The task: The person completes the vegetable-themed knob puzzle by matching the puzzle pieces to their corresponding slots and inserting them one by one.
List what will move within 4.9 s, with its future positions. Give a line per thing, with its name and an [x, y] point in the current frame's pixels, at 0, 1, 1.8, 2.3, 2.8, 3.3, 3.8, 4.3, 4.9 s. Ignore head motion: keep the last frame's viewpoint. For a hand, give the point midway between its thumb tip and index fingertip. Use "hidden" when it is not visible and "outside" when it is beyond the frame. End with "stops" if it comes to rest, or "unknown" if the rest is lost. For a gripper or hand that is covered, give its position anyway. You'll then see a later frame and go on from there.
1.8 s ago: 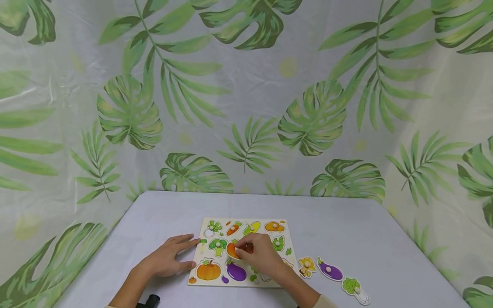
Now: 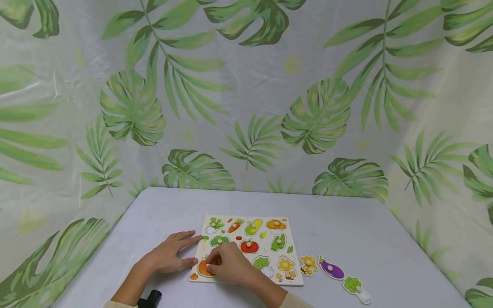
right hand: [210, 265] [210, 266] [234, 250] [270, 240] [300, 240] [314, 244] [319, 254] [318, 261] [316, 265]

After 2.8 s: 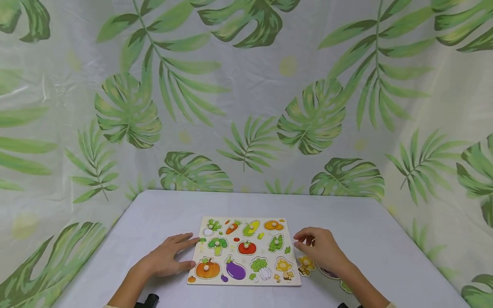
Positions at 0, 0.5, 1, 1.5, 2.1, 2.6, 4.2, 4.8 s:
purple eggplant puzzle piece: [329, 270] [329, 270] [329, 270] [329, 270] [329, 269] [328, 268] [301, 252] [277, 256]
right hand: [297, 240] [311, 244] [317, 254] [315, 261] [314, 265] [325, 267] [300, 250] [277, 254]

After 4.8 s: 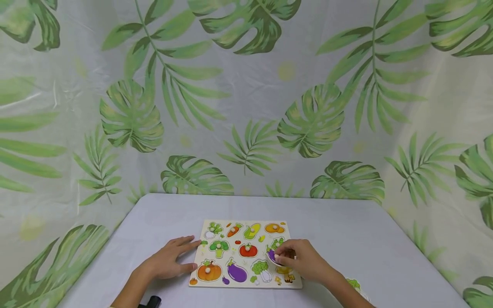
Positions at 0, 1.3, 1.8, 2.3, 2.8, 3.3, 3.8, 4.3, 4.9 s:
purple eggplant puzzle piece: [277, 258] [245, 263] [237, 268] stops
right hand: [278, 256] [245, 264] [239, 267] [236, 269] [236, 270] [239, 270] [260, 261] [279, 256] [312, 257]

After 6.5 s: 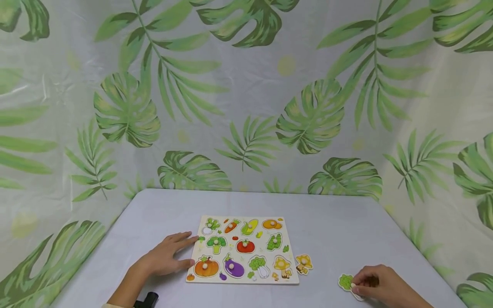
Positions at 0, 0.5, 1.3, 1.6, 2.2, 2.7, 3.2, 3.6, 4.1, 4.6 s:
green and white cabbage puzzle piece: [351, 287] [338, 268] [309, 249] [302, 247] [286, 246] [276, 249] [265, 258] [261, 262] stops
right hand: [356, 284] [340, 266] [312, 249] [305, 247] [290, 247] [279, 250] [268, 259] [264, 263] stops

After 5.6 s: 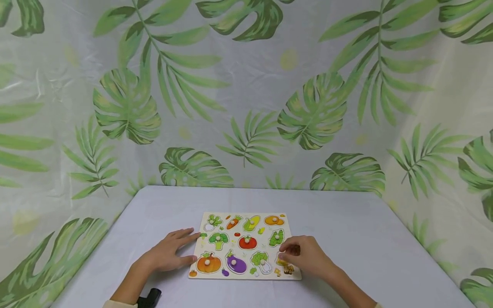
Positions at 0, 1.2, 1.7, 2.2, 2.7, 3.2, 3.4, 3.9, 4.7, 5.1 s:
yellow mushroom puzzle piece: [307, 260] [307, 260] [306, 260] [311, 257] [317, 254] [316, 249] [314, 247] [303, 245] [288, 255] [286, 259]
right hand: [282, 253] [309, 253] [307, 258] [311, 255] [317, 251] [317, 246] [315, 244] [302, 243] [289, 253] [287, 258]

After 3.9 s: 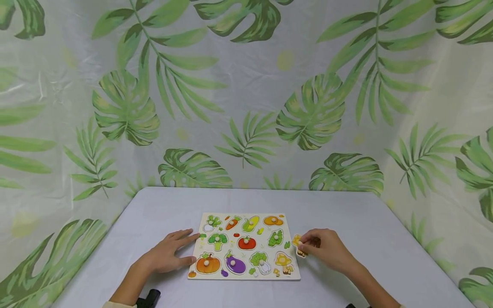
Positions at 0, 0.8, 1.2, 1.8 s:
yellow mushroom puzzle piece: [301, 246] [286, 255] [285, 259] [285, 262]
right hand: [301, 243] [288, 253] [286, 259] [285, 262]

